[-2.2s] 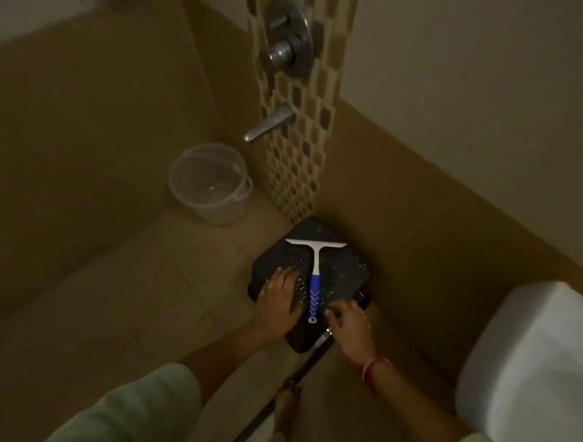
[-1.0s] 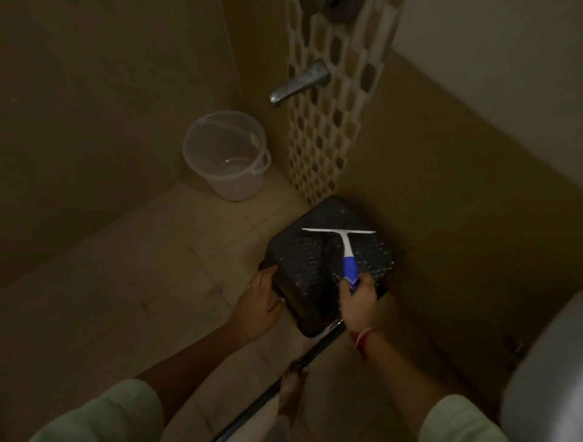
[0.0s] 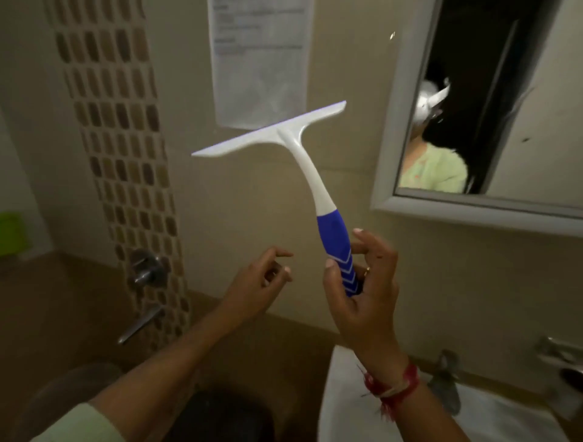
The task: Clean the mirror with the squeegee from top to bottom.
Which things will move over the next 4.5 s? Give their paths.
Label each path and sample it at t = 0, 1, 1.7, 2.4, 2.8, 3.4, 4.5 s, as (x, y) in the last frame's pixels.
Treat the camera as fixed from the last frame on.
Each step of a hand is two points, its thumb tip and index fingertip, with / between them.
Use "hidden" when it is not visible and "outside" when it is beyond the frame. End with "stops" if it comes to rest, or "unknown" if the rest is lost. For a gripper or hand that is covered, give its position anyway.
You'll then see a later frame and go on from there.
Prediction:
white squeegee with blue handle: (318, 190) outside outside outside outside outside outside
left hand: (289, 267)/(294, 254) (399, 21)/outside outside outside outside outside outside
right hand: (330, 258)/(349, 231) outside outside outside outside outside outside

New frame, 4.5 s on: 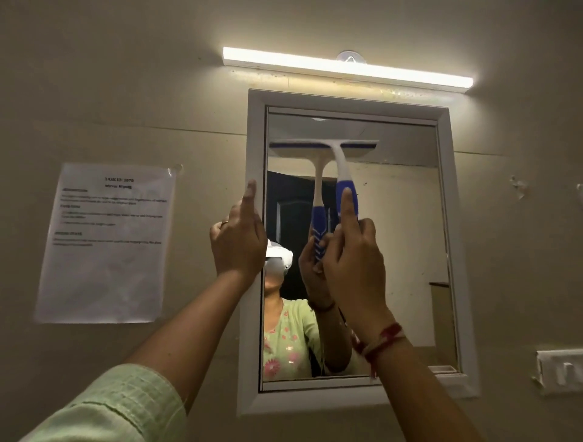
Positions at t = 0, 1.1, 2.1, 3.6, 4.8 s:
white squeegee with blue handle: (343, 170) (335, 198) (333, 255) (329, 265) (332, 308)
left hand: (254, 211)/(247, 181) (255, 212)/(248, 185) (257, 213)/(252, 194) (256, 219)/(252, 201) (254, 232)/(250, 209)
right hand: (331, 227)/(352, 187) (323, 256)/(346, 220) (315, 313)/(340, 280) (306, 325)/(320, 294) (315, 378)/(318, 345)

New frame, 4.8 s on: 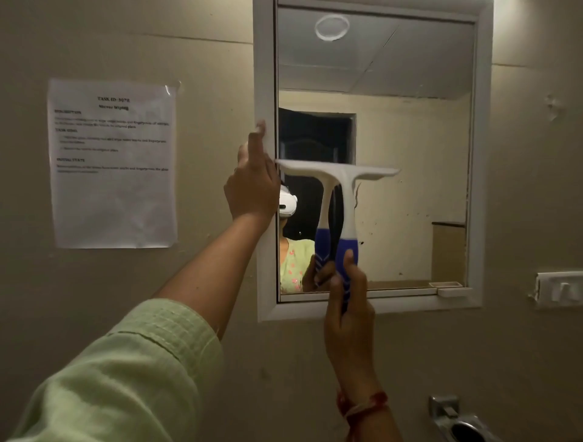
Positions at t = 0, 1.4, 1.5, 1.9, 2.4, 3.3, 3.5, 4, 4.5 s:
white squeegee with blue handle: (349, 222) (357, 201) (356, 226) (356, 231) (355, 240) (352, 308) (356, 258) (357, 280) (356, 303)
left hand: (265, 150)/(259, 126) (264, 157)/(260, 131) (263, 157)/(259, 131) (263, 160)/(258, 136) (262, 163)/(259, 138) (263, 174)/(259, 148) (264, 180)/(260, 153) stops
right hand: (332, 284)/(334, 257) (349, 262)/(356, 234) (341, 287)/(347, 261) (340, 295)/(350, 268) (336, 302)/(348, 278) (329, 373)/(345, 341) (343, 321)/(351, 295) (342, 344)/(353, 317) (333, 369)/(348, 340)

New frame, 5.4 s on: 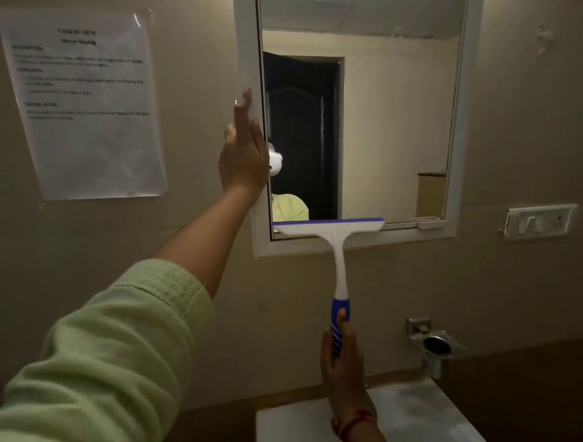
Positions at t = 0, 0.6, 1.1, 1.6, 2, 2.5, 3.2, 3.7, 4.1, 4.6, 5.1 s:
white squeegee with blue handle: (341, 279) (343, 284) (344, 278) (392, 169) (402, 8) outside outside (406, 22) (407, 23) (405, 79) (406, 126)
right hand: (320, 332)/(335, 306) (322, 341)/(338, 313) (324, 333)/(339, 304) (361, 231)/(388, 202) (383, 88)/(416, 44) (388, 27)/outside (391, 66)/(412, 26) (395, 85)/(412, 61) (395, 85)/(411, 63) (396, 137)/(410, 119) (397, 186)/(407, 163)

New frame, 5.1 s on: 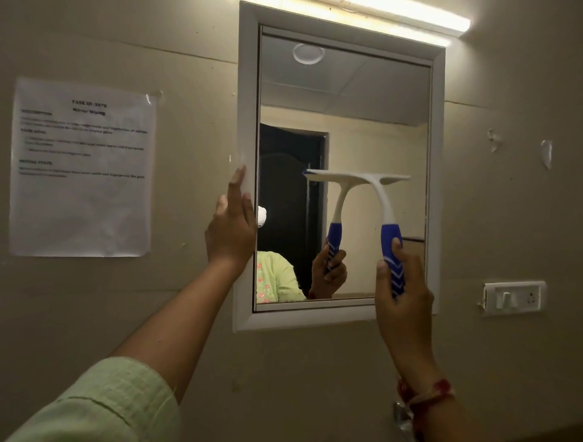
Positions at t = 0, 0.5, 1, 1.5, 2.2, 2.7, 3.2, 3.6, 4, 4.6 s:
white squeegee with blue handle: (387, 212) (389, 243) (385, 261) (380, 276) (374, 286) (372, 311) (372, 327) (382, 280) (384, 318) (388, 316)
right hand: (381, 268)/(389, 245) (379, 302)/(390, 273) (374, 323)/(386, 295) (366, 336)/(378, 312) (361, 348)/(373, 324) (357, 378)/(369, 349) (355, 394)/(370, 366) (377, 347)/(384, 316) (379, 390)/(387, 355) (387, 391)/(392, 352)

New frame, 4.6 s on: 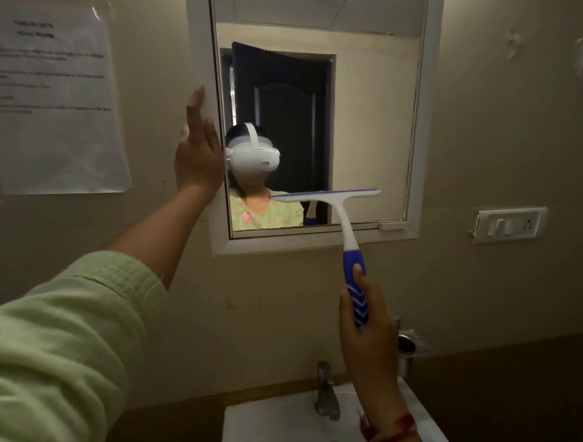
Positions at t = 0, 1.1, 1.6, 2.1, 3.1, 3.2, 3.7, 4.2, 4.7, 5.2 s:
white squeegee with blue handle: (349, 236) (400, 65) outside outside (389, 89) (389, 77) (391, 102) (387, 151) (381, 184) (365, 227)
right hand: (340, 299)/(351, 268) (389, 134)/(407, 103) (394, 22)/outside (392, 46)/(408, 18) (377, 147)/(392, 120) (377, 134)/(394, 108) (379, 160)/(395, 131) (376, 208)/(388, 182) (370, 243)/(381, 213) (356, 286)/(364, 255)

